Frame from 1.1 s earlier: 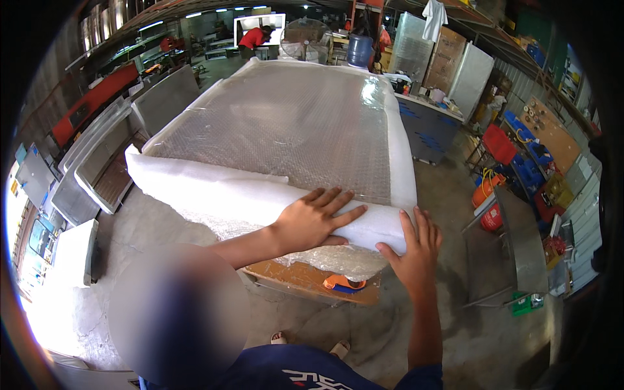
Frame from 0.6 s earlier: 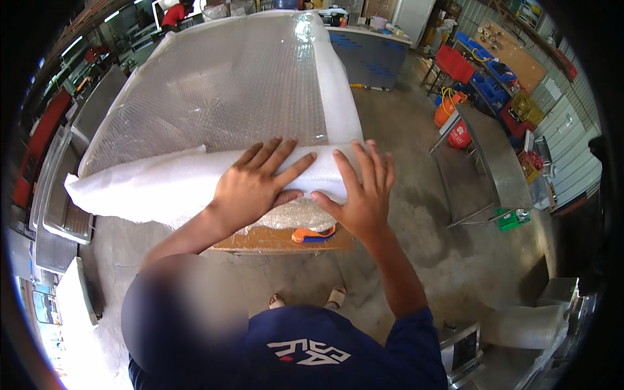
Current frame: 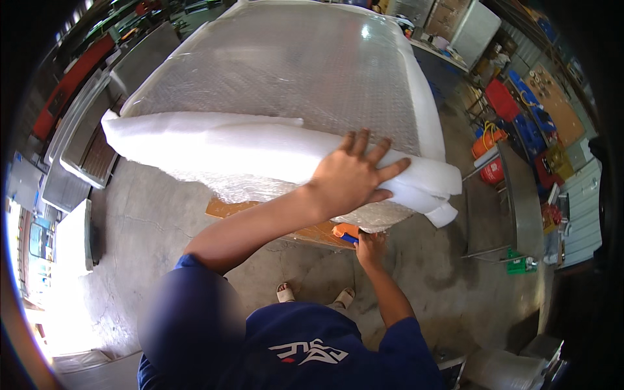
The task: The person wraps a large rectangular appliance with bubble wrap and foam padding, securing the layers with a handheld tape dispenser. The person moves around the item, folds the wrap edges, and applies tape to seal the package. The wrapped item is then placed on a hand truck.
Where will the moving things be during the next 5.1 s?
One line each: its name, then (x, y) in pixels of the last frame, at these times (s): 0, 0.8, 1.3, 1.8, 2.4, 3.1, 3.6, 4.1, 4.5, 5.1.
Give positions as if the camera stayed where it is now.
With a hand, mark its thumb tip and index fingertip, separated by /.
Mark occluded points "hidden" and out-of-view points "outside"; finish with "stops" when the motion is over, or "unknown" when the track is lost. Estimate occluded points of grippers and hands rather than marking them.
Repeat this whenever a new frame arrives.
orange and blue tape dispenser: (348, 234) (412, 117) (430, 138) (385, 244) (359, 274) (351, 295) (307, 232) (298, 218) (294, 242) (285, 291)
left hand: (391, 193)/(406, 158) (396, 193)/(409, 160) (397, 195)/(408, 157) (391, 191)/(405, 145) (367, 220)/(400, 210) (354, 266)/(352, 274) (309, 60)/(317, 64) (310, 112)/(322, 84) (275, 203)/(303, 200) (264, 245)/(275, 221)
right hand: (353, 242)/(361, 232) (416, 95)/(409, 106) (429, 119)/(425, 134) (392, 245)/(379, 254) (348, 260)/(363, 265) (349, 313)/(360, 304) (292, 259)/(305, 258) (289, 225)/(293, 226) (286, 242)/(296, 252) (285, 293)/(294, 299)

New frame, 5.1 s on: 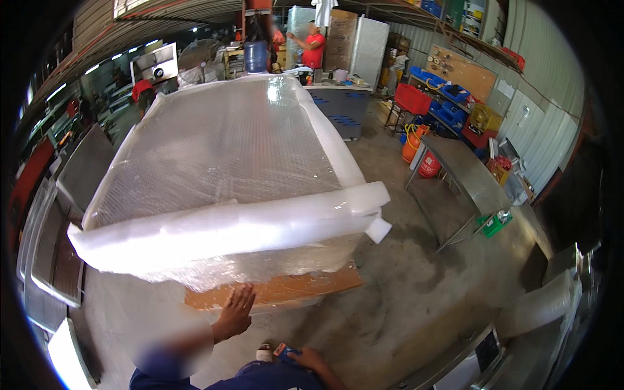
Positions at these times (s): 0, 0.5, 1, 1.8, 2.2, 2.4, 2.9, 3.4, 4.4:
orange and blue tape dispenser: (287, 353) (347, 323) (255, 331) (214, 367) (335, 354) (446, 328) (439, 277) (463, 245) hidden
left hand: (249, 318)/(250, 294) (279, 355)/(270, 347) outside (127, 306)/(123, 308) (295, 361)/(292, 359) (337, 353)/(333, 350) (391, 308)/(384, 313) (461, 245)/(457, 248) (470, 188)/(469, 182)
right hand: (286, 354)/(298, 357) (346, 325)/(353, 327) (265, 334)/(269, 324) (223, 378)/(230, 365) (339, 370)/(351, 357) (439, 353)/(456, 344) (441, 281)/(437, 291) (465, 243)/(464, 251) (527, 273)/(526, 277)

